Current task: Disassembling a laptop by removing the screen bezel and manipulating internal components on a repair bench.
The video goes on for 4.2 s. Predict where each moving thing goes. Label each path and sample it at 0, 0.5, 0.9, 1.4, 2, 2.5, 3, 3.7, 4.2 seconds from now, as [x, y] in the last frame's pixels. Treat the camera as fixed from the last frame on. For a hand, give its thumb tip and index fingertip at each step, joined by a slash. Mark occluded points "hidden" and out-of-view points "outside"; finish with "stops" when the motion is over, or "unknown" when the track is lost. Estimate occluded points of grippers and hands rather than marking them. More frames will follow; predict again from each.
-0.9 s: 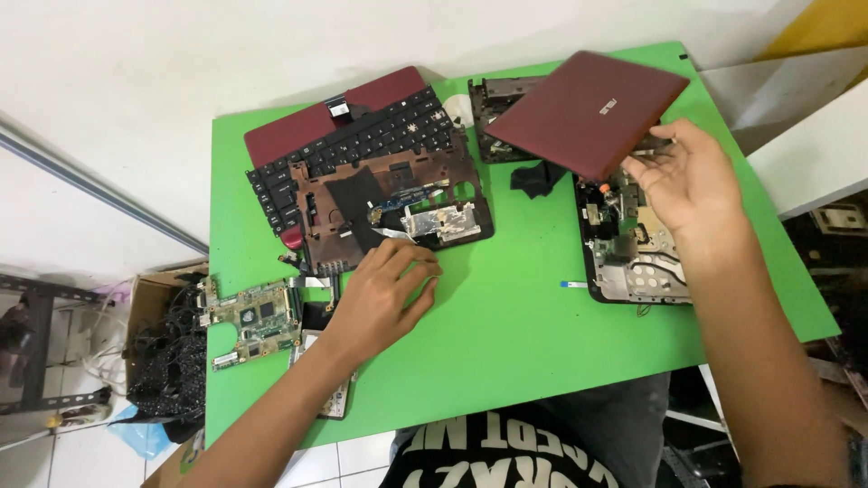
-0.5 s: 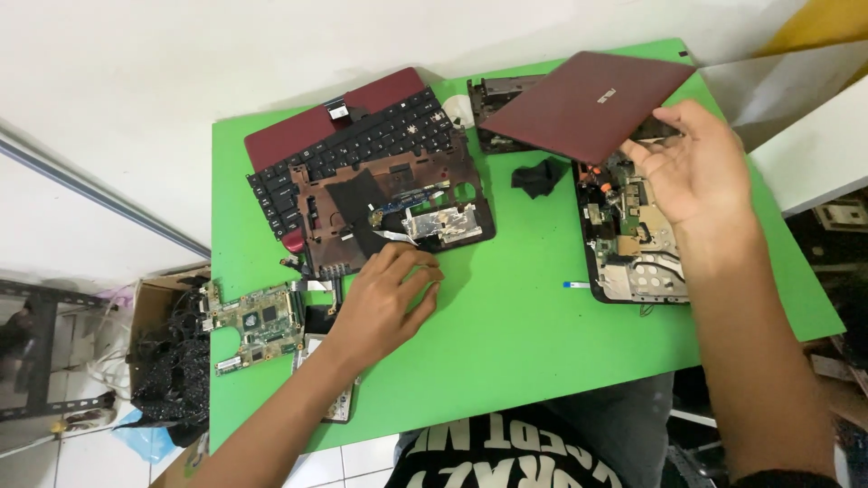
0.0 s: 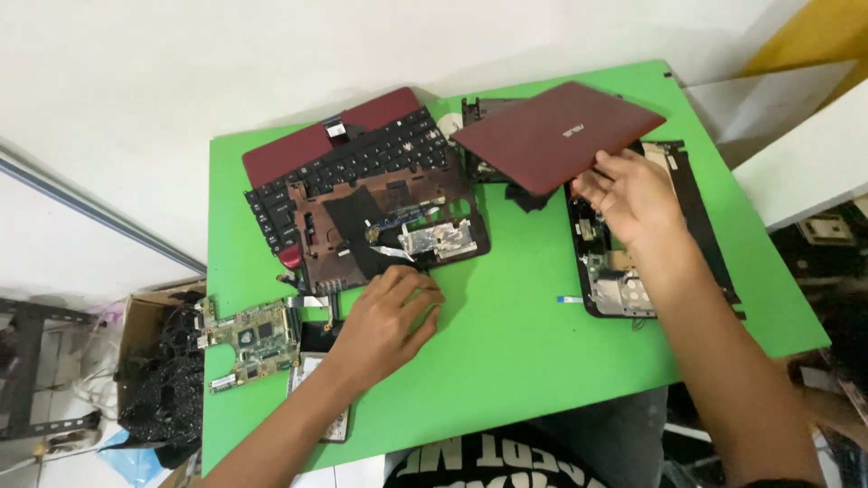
brown laptop palmrest frame: [393, 224] [391, 220] [395, 223] [405, 220] [444, 271] [428, 275] [427, 282] stops
flat black insulating sheet: [354, 224] [352, 209] [357, 214] [372, 229] [404, 294] [367, 247] [384, 251] [559, 163] [633, 207]
crumpled black sheet: [528, 198] [528, 198] [528, 198] [528, 198] [528, 198] [524, 197] [445, 252] [599, 171] hidden
left hand: [439, 306]/[442, 305] [390, 263]/[392, 250] [393, 278]/[356, 220] [396, 263]/[377, 222] [392, 277]/[390, 253] [325, 248]/[329, 219] [357, 252]/[362, 242] [400, 277]/[395, 248] [337, 246]/[306, 216]
right hand: [601, 155]/[605, 151] [575, 180]/[564, 164] [503, 249]/[496, 215] [489, 221]/[477, 215] [524, 282]/[531, 280] [533, 216]/[537, 202] [467, 274]/[451, 260] [599, 193]/[616, 141] [665, 213]/[710, 169]

